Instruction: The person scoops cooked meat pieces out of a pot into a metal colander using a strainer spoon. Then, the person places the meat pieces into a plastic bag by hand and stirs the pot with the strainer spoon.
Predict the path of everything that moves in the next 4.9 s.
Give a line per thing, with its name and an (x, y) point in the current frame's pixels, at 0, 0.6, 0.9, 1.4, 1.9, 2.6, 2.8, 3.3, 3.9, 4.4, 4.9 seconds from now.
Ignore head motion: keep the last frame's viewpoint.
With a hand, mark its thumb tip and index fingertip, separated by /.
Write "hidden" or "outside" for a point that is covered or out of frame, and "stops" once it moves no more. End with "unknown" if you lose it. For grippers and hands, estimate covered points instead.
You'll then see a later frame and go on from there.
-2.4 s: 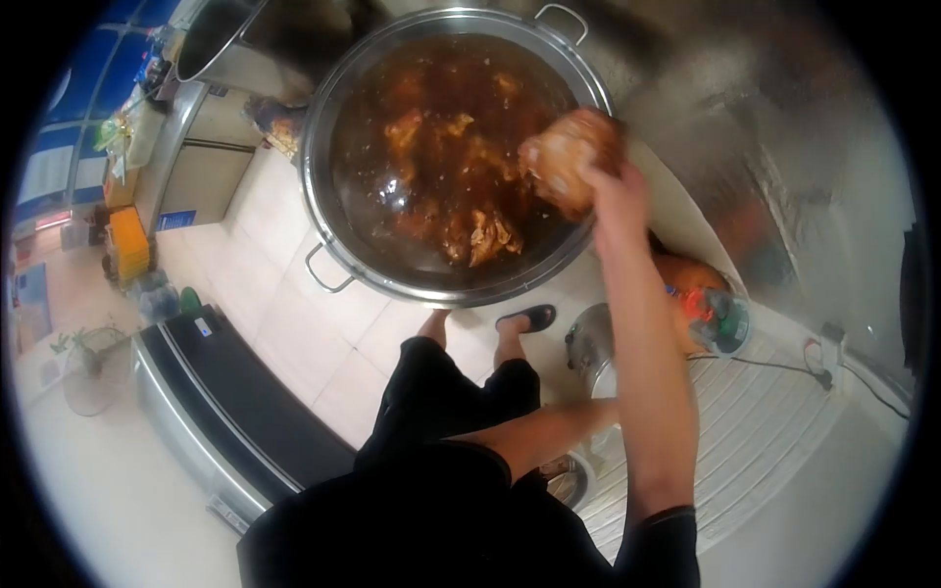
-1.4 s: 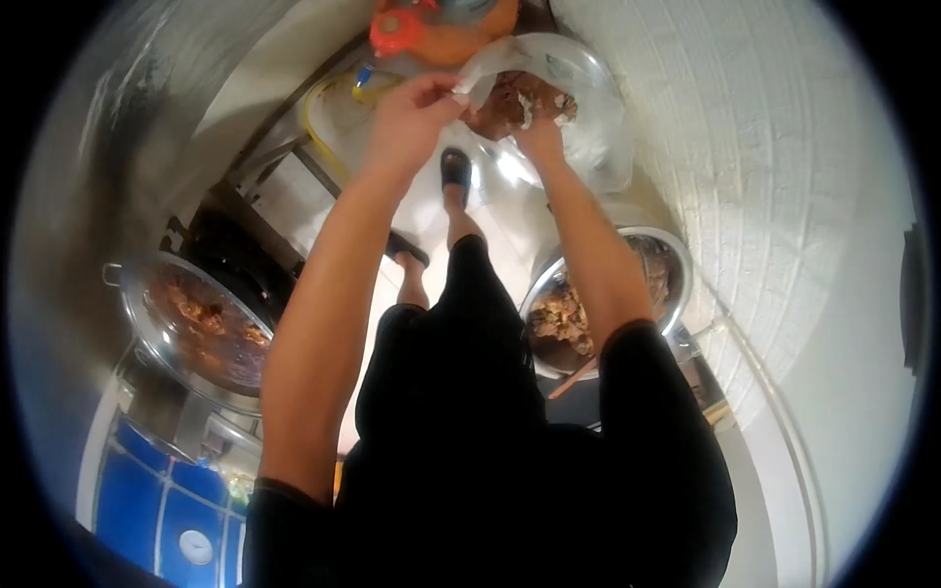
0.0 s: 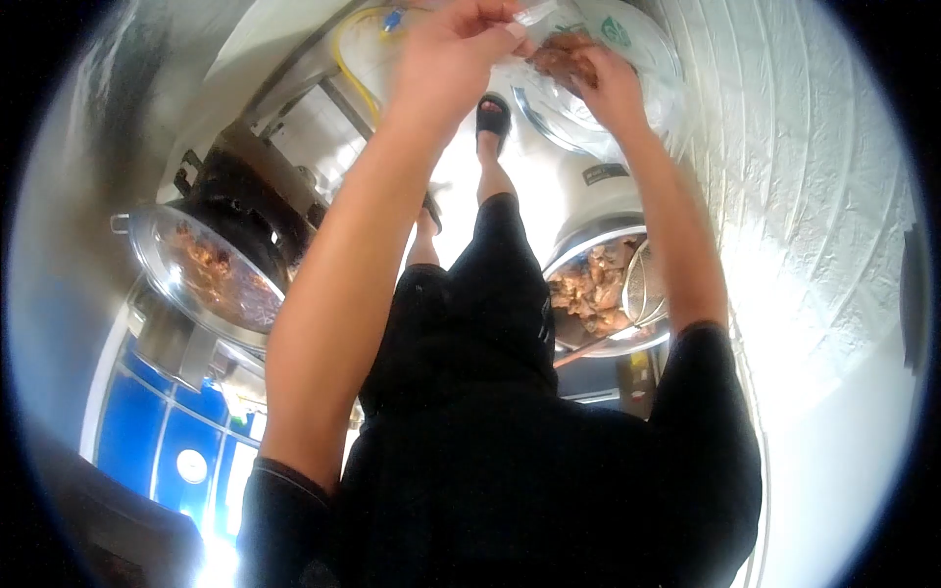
dark brown meat piece: (565, 60) (415, 237) (183, 359) (203, 368) hidden hidden hidden hidden hidden hidden hidden
reddish brown meat piece: hidden hidden hidden hidden (582, 67) (609, 79) (633, 140) (194, 333) (229, 303) (240, 323) hidden
clear plastic bag: (606, 81) (606, 76) (592, 109) (609, 74) (602, 74) (611, 82) (599, 84) (587, 86) stops
left hand: (512, 30)/(516, 16) (510, 145)/(508, 123) (504, 177)/(507, 149) (521, 224)/(528, 198) (484, 77)/(483, 44) (512, 72)/(517, 39) (439, 140)/(431, 91) (256, 417)/(247, 405) (297, 422)/(293, 416) (332, 420)/(331, 414) (374, 390)/(377, 389)
right hand: (574, 74)/(580, 56) (496, 251)/(468, 246) (202, 333)/(183, 322) (196, 330)/(177, 319) (579, 109)/(576, 83) (596, 101)/(608, 91) (627, 134)/(647, 131) (190, 348)/(188, 318) (187, 297)/(178, 283) (246, 325)/(229, 315) (312, 361)/(318, 353)

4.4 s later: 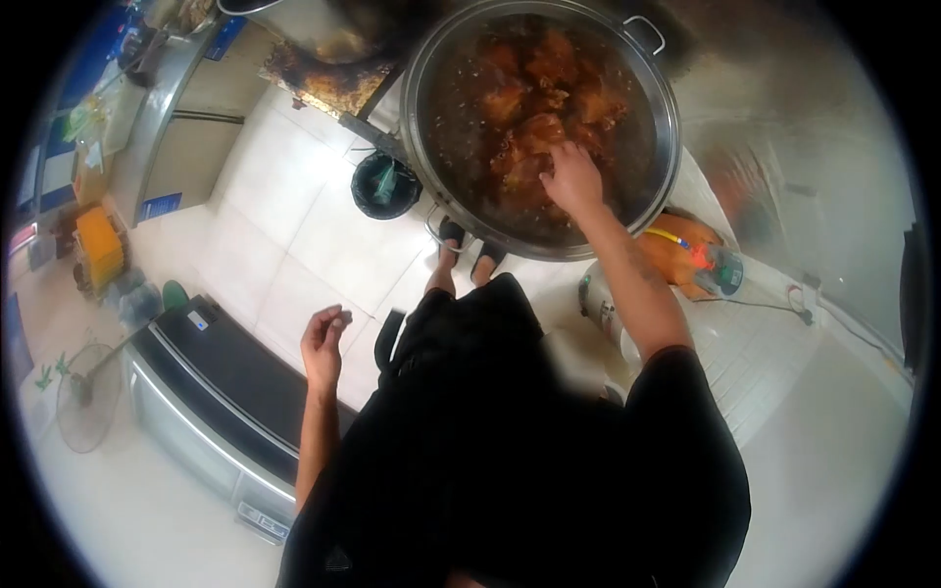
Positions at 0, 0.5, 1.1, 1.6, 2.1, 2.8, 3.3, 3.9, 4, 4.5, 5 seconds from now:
wooden-handled strainer spoon: (580, 441) (580, 441) (557, 439) (570, 442) (609, 435) (596, 283) (602, 208) (561, 206) (560, 193) (598, 261) (572, 256)
left hand: (338, 321)/(340, 311) (325, 332)/(326, 334) (328, 260)/(333, 253) (326, 349)/(325, 345) (344, 306)/(346, 310) (301, 254)/(302, 258) (310, 252)/(314, 254) (313, 265)/(317, 266) (316, 264)/(320, 265) (318, 265)/(321, 269) (322, 250)/(325, 251)
right hand: (547, 174)/(556, 149) (635, 305)/(634, 305) (496, 451)/(495, 455) (518, 459)/(518, 464) (529, 468)/(526, 467) (505, 408)/(503, 416) (504, 372)/(507, 373) (497, 370)/(516, 370) (497, 358)/(516, 358) (539, 415)/(556, 415) (506, 415)/(526, 415)

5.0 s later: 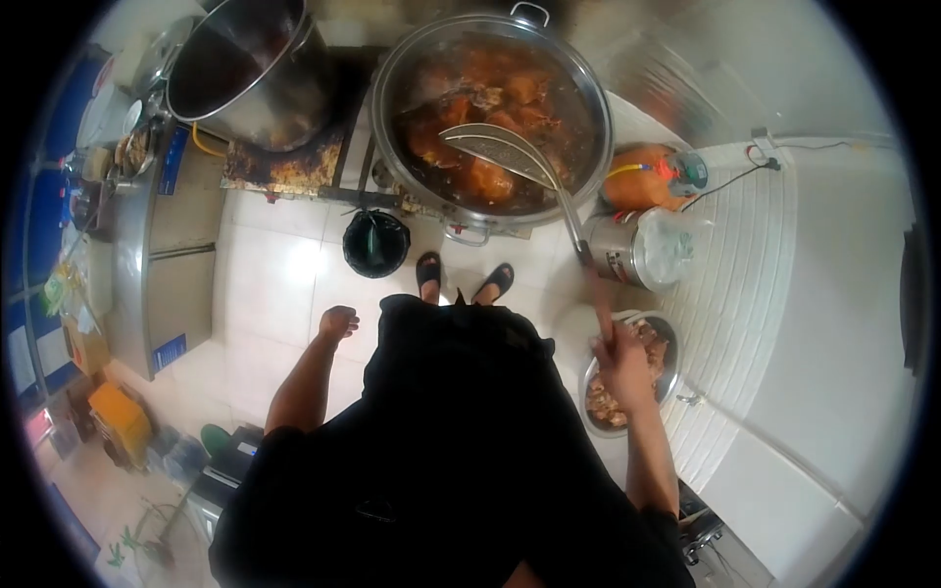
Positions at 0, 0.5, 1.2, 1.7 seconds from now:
wooden-handled strainer spoon: (568, 209) (565, 208) (594, 135) (580, 97)
right hand: (593, 338)/(608, 331) (594, 337)/(612, 338) (594, 244)/(609, 251) (580, 195)/(595, 204)

